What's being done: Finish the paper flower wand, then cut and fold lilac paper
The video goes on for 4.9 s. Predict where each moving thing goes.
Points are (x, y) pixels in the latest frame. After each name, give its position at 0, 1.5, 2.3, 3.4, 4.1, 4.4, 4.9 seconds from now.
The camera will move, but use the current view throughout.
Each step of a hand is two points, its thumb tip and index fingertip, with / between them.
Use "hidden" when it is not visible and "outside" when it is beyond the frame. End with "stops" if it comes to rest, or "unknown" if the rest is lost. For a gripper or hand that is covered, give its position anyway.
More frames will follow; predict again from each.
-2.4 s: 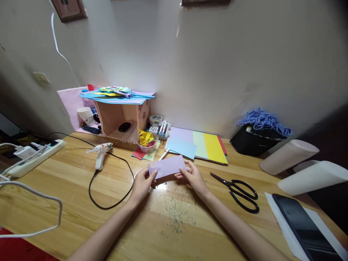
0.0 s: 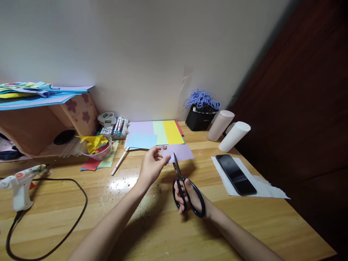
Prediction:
black scissors: (183, 186) (180, 189) (180, 188) (179, 191) (184, 176) (181, 176) (192, 168)
small lilac paper rectangle: (179, 153) (175, 164) (181, 165) (166, 176) (166, 176) (169, 175) (168, 169)
lilac paper scrap with a cut-out hole: hidden hidden (169, 170) (96, 152) hidden hidden hidden
left hand: (172, 156)/(167, 149) (171, 157)/(167, 162) (174, 161)/(168, 165) (91, 145)/(89, 144) (135, 145)/(136, 146) (171, 177)/(166, 168) (169, 170)/(164, 171)
right hand: (186, 179)/(177, 193) (183, 182)/(173, 195) (182, 181)/(173, 193) (183, 186)/(173, 198) (184, 178)/(183, 176) (179, 178)/(178, 177) (186, 167)/(186, 167)

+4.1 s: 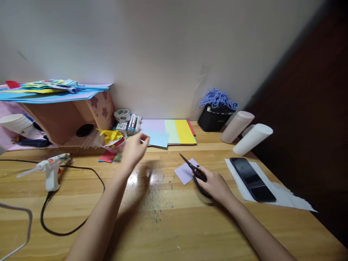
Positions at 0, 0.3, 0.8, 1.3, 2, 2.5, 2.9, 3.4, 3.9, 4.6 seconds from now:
black scissors: (197, 175) (195, 174) (207, 168) (213, 167) (212, 167) (213, 167) (215, 166) (200, 181) (196, 186) (197, 185)
small lilac paper rectangle: (185, 172) (184, 172) (187, 165) (192, 163) (188, 158) (189, 157) (187, 154) (186, 143) (193, 148) (189, 146)
left hand: (150, 140)/(150, 141) (183, 174)/(178, 165) (182, 167)/(177, 168) (186, 160)/(183, 161) (185, 162)/(184, 159) (183, 157)/(181, 162) (180, 157)/(174, 161) (176, 148)/(173, 154) (185, 152)/(182, 155) (181, 149)/(179, 154)
right hand: (196, 176)/(195, 175) (193, 176)/(190, 175) (200, 165)/(200, 167) (200, 167)/(205, 167) (203, 165)/(203, 166) (203, 164)/(204, 166) (209, 162)/(205, 167) (202, 172)/(190, 184) (195, 178)/(189, 193) (196, 176)/(189, 190)

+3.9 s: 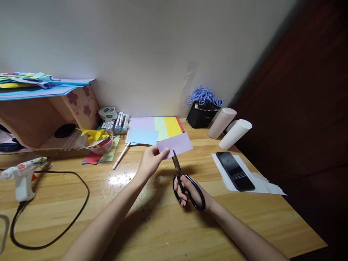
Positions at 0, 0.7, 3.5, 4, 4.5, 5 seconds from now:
black scissors: (183, 182) (183, 181) (200, 163) stops
left hand: (172, 149)/(170, 152) (168, 147)/(166, 151) (152, 139)/(154, 138) (148, 134)/(149, 136) (147, 132)/(146, 138) (148, 132)/(146, 139)

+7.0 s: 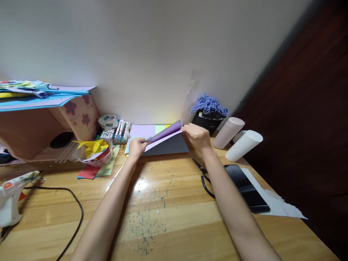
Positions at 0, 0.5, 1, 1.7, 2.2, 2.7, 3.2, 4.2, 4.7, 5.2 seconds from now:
stack of coloured paper sheets: (156, 133) (158, 140) stops
large lilac paper sheet: (164, 138) (170, 175) (175, 165) (158, 175) (160, 178) (176, 213) (177, 214) (168, 181) (161, 187) (177, 223)
right hand: (186, 129)/(182, 131) (230, 137)/(220, 136) (207, 157)/(206, 162) (188, 189)/(195, 194) (191, 186)/(195, 187) (195, 181)/(200, 185) (209, 183)/(206, 173) (197, 189)/(183, 176) (184, 210)/(172, 196) (187, 187)/(185, 184)

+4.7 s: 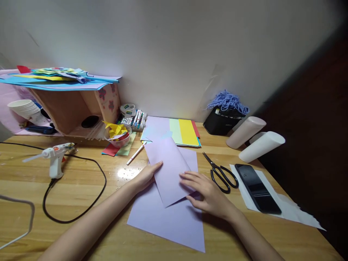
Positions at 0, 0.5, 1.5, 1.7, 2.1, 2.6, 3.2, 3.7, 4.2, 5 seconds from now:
large lilac paper sheet: (172, 170) (184, 201) (183, 195) (181, 193) (181, 189) (167, 183) (167, 182) (167, 186) stops
left hand: (164, 162)/(168, 161) (179, 183)/(178, 180) (176, 178)/(175, 174) (174, 175)/(174, 173) (170, 168)/(171, 176) (160, 165)/(158, 171) (159, 167)/(157, 173) (159, 166)/(152, 175) (158, 167)/(151, 175) (159, 168)/(153, 176)
right hand: (191, 192)/(182, 179) (197, 173)/(194, 172) (197, 177)/(193, 174) (197, 173)/(193, 172) (195, 169)/(193, 167) (185, 166)/(185, 166) (184, 166)/(183, 165) (185, 168)/(183, 164) (187, 167)/(185, 165) (190, 165)/(193, 165)

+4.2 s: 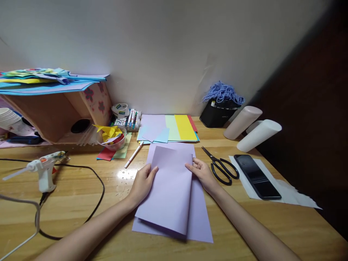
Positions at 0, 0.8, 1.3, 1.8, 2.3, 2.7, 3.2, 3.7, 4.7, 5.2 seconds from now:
large lilac paper sheet: (168, 188) (168, 188) (168, 189) (173, 179) (172, 174) (171, 174) (170, 172) (172, 163) (174, 157) (174, 155)
left hand: (157, 168)/(151, 177) (158, 169)/(153, 178) (159, 169)/(152, 177) (163, 173)/(158, 180) (162, 173)/(157, 180) (162, 172)/(158, 178) (161, 171)/(158, 177) (161, 171)/(154, 180) (162, 170)/(160, 176) (161, 169)/(159, 174)
right hand: (187, 164)/(185, 162) (190, 161)/(193, 162) (193, 159)/(192, 164) (188, 165)/(187, 166) (186, 167)/(185, 170) (185, 169)/(184, 172) (185, 170)/(183, 172) (187, 167)/(185, 170) (188, 166)/(187, 169) (185, 173)/(184, 175)

